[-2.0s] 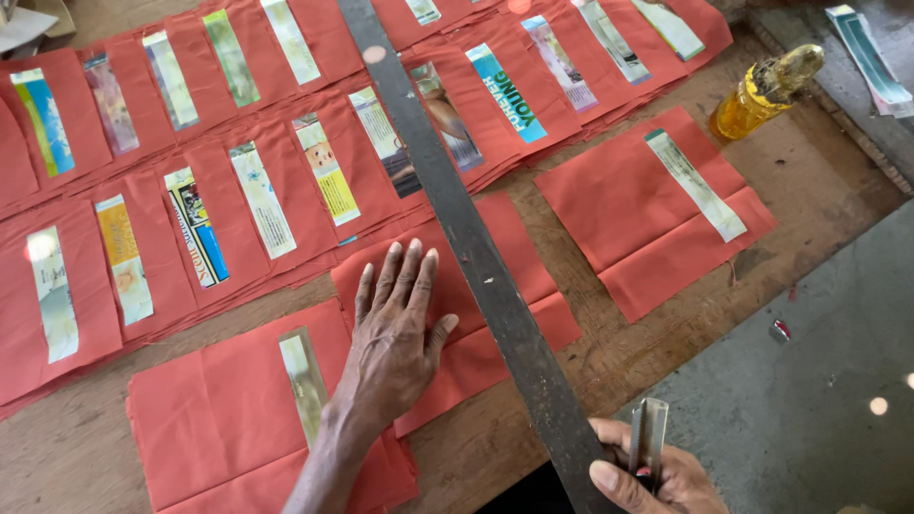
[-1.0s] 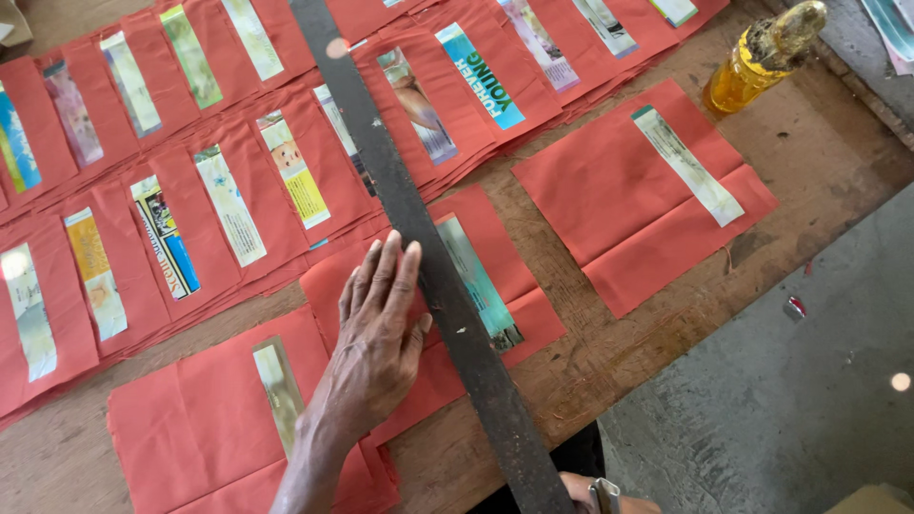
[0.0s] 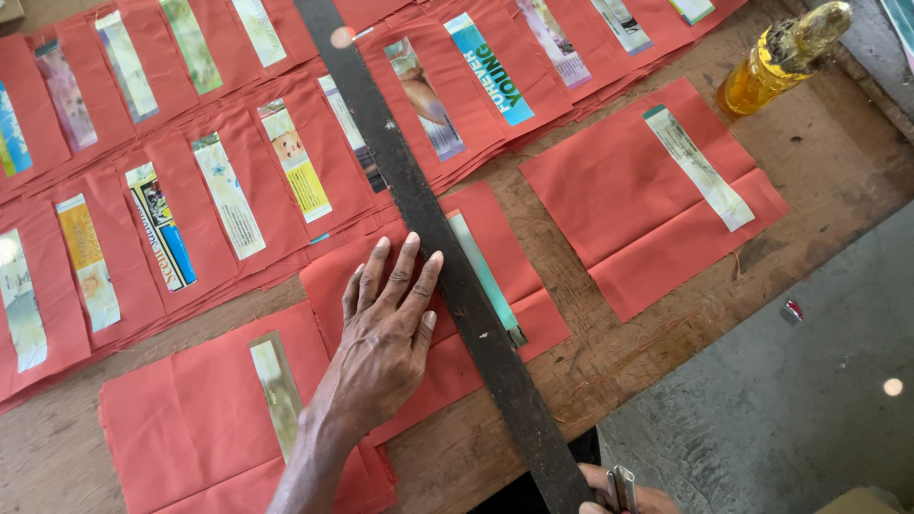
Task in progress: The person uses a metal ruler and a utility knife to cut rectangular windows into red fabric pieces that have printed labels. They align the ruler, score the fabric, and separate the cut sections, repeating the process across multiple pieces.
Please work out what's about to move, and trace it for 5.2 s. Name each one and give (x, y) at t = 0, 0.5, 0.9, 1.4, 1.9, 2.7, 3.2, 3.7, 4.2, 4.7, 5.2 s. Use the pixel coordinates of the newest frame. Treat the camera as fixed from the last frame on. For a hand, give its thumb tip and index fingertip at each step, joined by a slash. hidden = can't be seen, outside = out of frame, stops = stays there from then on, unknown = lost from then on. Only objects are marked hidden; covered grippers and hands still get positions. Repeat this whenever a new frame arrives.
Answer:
long dark metal ruler: (438, 246) (438, 246) (439, 244) (440, 243) (441, 244) (443, 242) (450, 244) (456, 242) stops
silver utility knife: (623, 490) (622, 492) (622, 491) (623, 489) (623, 490) (641, 301) (566, 234) (558, 225) (558, 222) (546, 213) (570, 260)
left hand: (431, 311)/(436, 256) (459, 331)/(434, 254) (464, 336)/(435, 255) (463, 335)/(435, 255) (470, 338)/(435, 254) (502, 343)/(441, 250) (508, 345)/(460, 244) (511, 342)/(466, 242) (513, 342)/(468, 240) (521, 342)/(473, 241) (511, 340)/(474, 244)
right hand: (587, 493)/(584, 459) (584, 496)/(572, 466) (585, 494)/(573, 460) (586, 491)/(573, 461) (595, 487)/(581, 460) (562, 293)/(556, 278) (498, 228)/(496, 217) (492, 221)/(492, 213) (494, 223)/(492, 216) (487, 222)/(489, 220) (504, 258)/(503, 254)

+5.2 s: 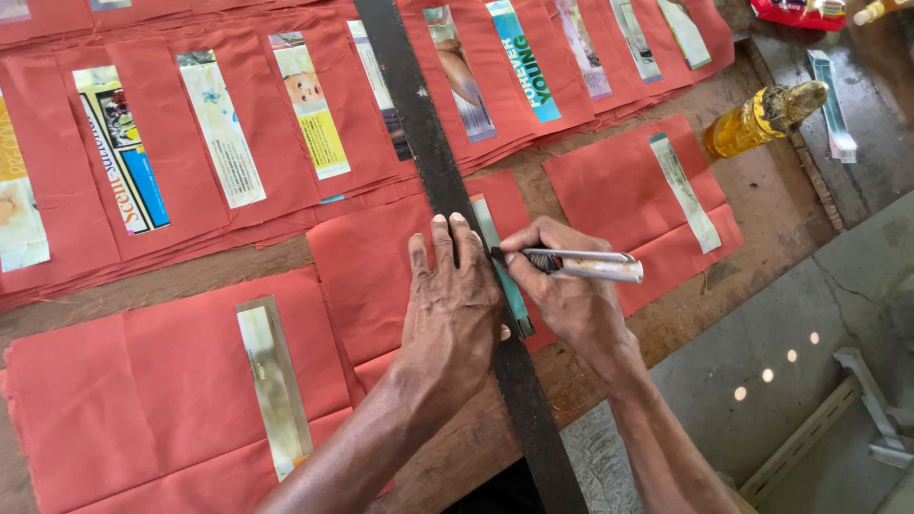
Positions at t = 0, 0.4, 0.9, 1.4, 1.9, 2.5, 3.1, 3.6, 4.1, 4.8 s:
long dark metal ruler: (457, 226) (455, 223) (452, 224) (444, 225) (447, 222) (477, 244) (531, 215) (466, 185) stops
silver utility knife: (574, 263) (604, 326) (608, 341) (578, 469) (606, 435) (690, 441) (720, 449) (606, 380) (571, 381) (652, 286)
red fabric piece with teal label: (434, 283) (433, 281) (433, 279) (434, 295) (431, 296) (455, 271) (390, 308) (383, 325) (373, 399) (489, 308)
left hand: (496, 332)/(474, 234) (494, 331)/(471, 231) (493, 334)/(468, 232) (363, 297)/(321, 272) (343, 296)/(333, 281) (353, 317)/(352, 300) (309, 313)/(281, 276) (324, 345)/(326, 310) (263, 446)/(300, 355) (377, 337)/(381, 280)
right hand: (510, 252)/(509, 248) (528, 304)/(526, 298) (532, 326)/(535, 315) (558, 454)/(553, 433) (566, 460)/(541, 453) (638, 464)/(599, 446) (619, 442)/(601, 408) (550, 381)/(537, 366) (521, 416)/(505, 348) (603, 315)/(605, 299)

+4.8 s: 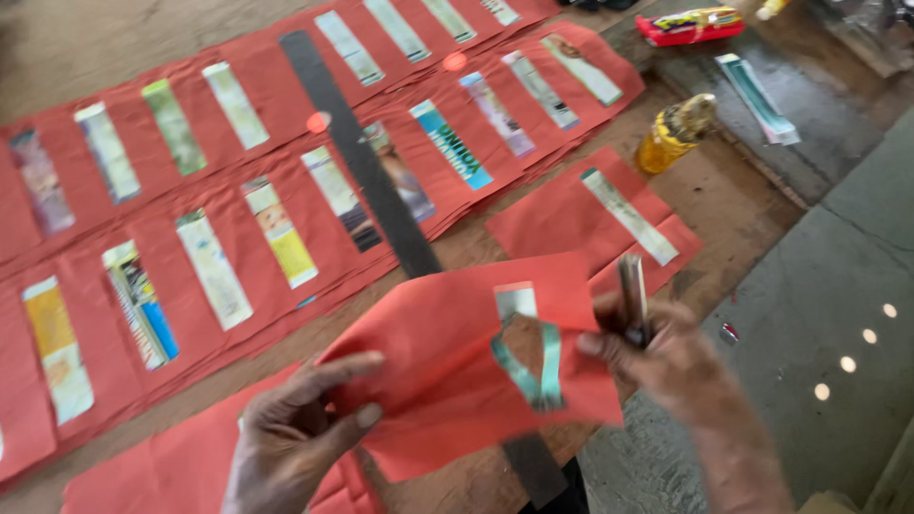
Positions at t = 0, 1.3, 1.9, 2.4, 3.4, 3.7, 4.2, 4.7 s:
long dark metal ruler: (410, 250) (410, 250) (410, 250) (410, 250) (410, 250) (410, 250) (420, 250) (484, 280)
silver utility knife: (633, 301) (669, 279) (486, 422) (449, 437) (486, 374) (576, 427) (611, 441) (716, 424)
red fabric piece with teal label: (478, 360) (600, 240) stops
red fabric piece with beige label: (207, 457) (207, 457) (207, 457) (266, 510) (361, 413) (338, 422) (343, 426) (394, 412)
left hand: (376, 410)/(372, 357) (494, 343)/(487, 286) (379, 510)/(348, 490) (367, 498)/(356, 487) (431, 504)/(400, 430) (411, 461)/(399, 420) (396, 461)/(396, 416) (457, 448)/(405, 368)
right hand: (593, 341)/(594, 324) (629, 290)/(627, 269) (452, 439)/(435, 428) (411, 462)/(401, 444) (449, 407)/(452, 394) (551, 448)/(589, 388) (589, 475)/(589, 454) (694, 441)/(652, 415)

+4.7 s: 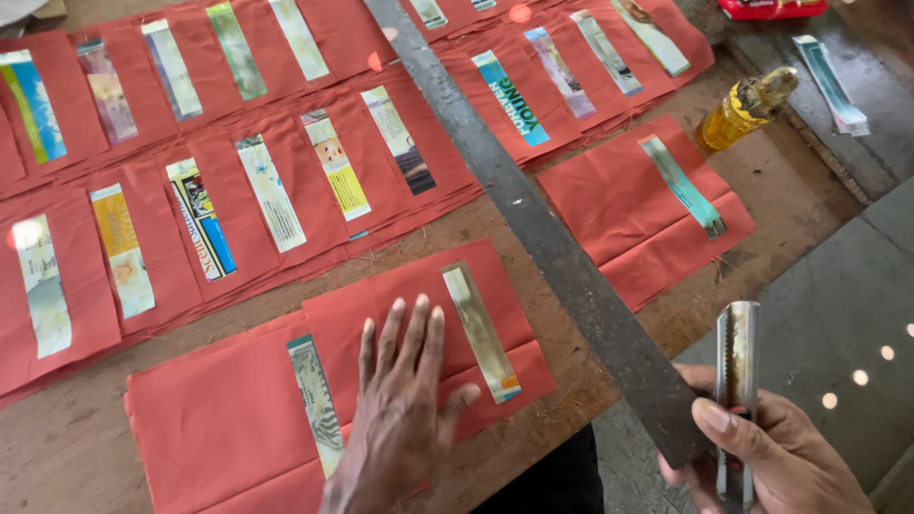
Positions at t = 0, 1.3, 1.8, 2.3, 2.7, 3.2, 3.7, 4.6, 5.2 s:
long dark metal ruler: (536, 228) hidden (442, 253) (440, 250) (443, 251) (445, 252) (446, 249) (458, 246) (461, 244)
silver utility knife: (737, 400) hidden (599, 489) (608, 493) (602, 492) (607, 489) (606, 490) (755, 452) (598, 245)
red fabric piece with beige label: (426, 350) (457, 316) stops
left hand: (480, 393)/(439, 311) (458, 263)/(470, 234) (467, 305)/(468, 292) (462, 305)/(439, 246) (467, 308)/(447, 251) (479, 315)/(448, 251) (484, 320)/(449, 251) (493, 332)/(458, 251) (521, 351)/(480, 250)

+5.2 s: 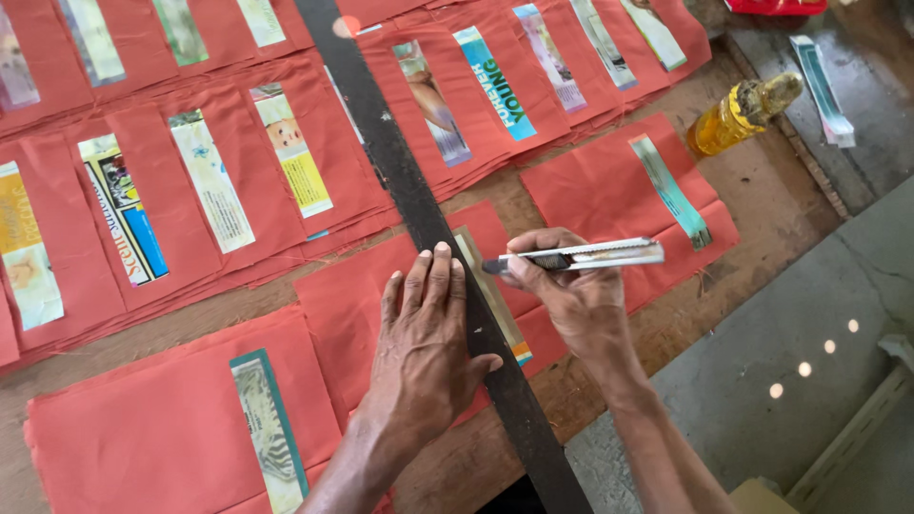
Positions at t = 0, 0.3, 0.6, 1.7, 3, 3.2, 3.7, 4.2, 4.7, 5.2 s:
long dark metal ruler: (436, 250) (443, 248) (444, 247) (449, 250) (445, 253) (441, 251) (430, 241) (434, 238) (448, 217) (445, 215)
silver utility knife: (583, 257) (558, 247) (553, 243) (543, 231) (605, 364) (659, 422) (585, 455) (622, 429) (609, 399) (563, 384)
red fabric piece with beige label: (426, 323) (429, 317) (431, 316) (433, 315) (431, 317) (430, 322) (440, 324) (348, 315) (301, 351) (362, 413)
left hand: (496, 364)/(456, 255) (498, 362)/(459, 258) (502, 363)/(462, 257) (507, 360)/(472, 254) (500, 361)/(464, 255) (465, 342)/(415, 258) (357, 328)/(346, 312) (293, 316)/(281, 275) (231, 336)/(232, 299) (259, 386)/(301, 333)
right hand: (515, 262)/(515, 249) (497, 244)/(499, 235) (494, 241)/(495, 231) (482, 239)/(492, 237) (539, 355)/(540, 349) (617, 405)/(601, 410) (566, 457)/(566, 444) (588, 445)/(579, 440) (567, 407)/(557, 396) (509, 423)/(504, 375)

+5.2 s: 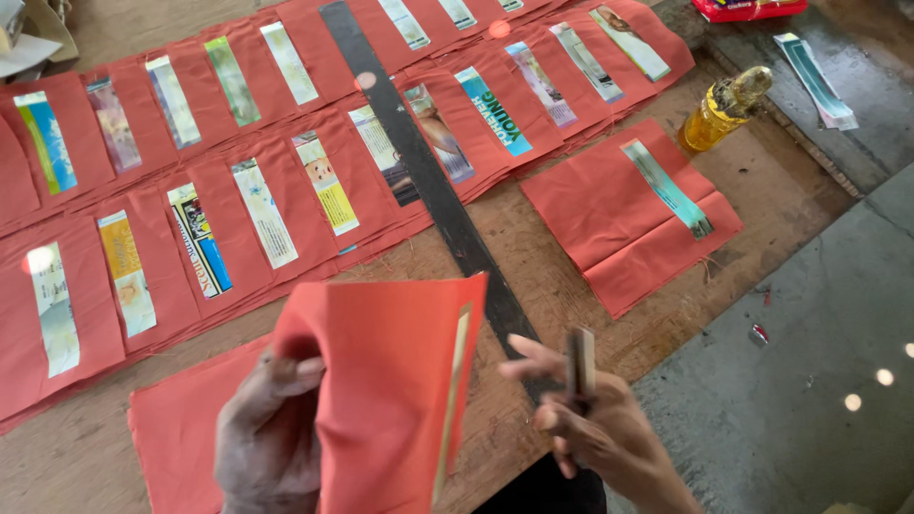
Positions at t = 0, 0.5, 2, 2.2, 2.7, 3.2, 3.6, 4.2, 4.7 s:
silver utility knife: (580, 371) (587, 307) (685, 249) (619, 300) (475, 382) (452, 386) (451, 382) (647, 411) (657, 424)
red fabric piece with beige label: (388, 393) (444, 348) (632, 210) stops
red fabric piece with zebra-print label: (243, 435) (243, 435) (243, 435) (243, 435) (286, 442) (278, 451) (255, 433) (295, 385) (379, 357)
left hand: (302, 368)/(334, 323) (365, 329)/(334, 260) (559, 266)/(564, 187) (533, 320)/(548, 265) (388, 464)/(356, 433) (396, 450)/(375, 435) (218, 462)/(206, 460) (393, 359)/(388, 354) (415, 371)/(370, 307)
right hand: (530, 410)/(523, 367) (540, 335)/(544, 331) (644, 251)/(636, 233) (580, 311)/(559, 292) (442, 405)/(432, 389) (422, 413)/(415, 401) (423, 406)/(420, 395) (625, 410)/(636, 385) (628, 434)/(612, 422)

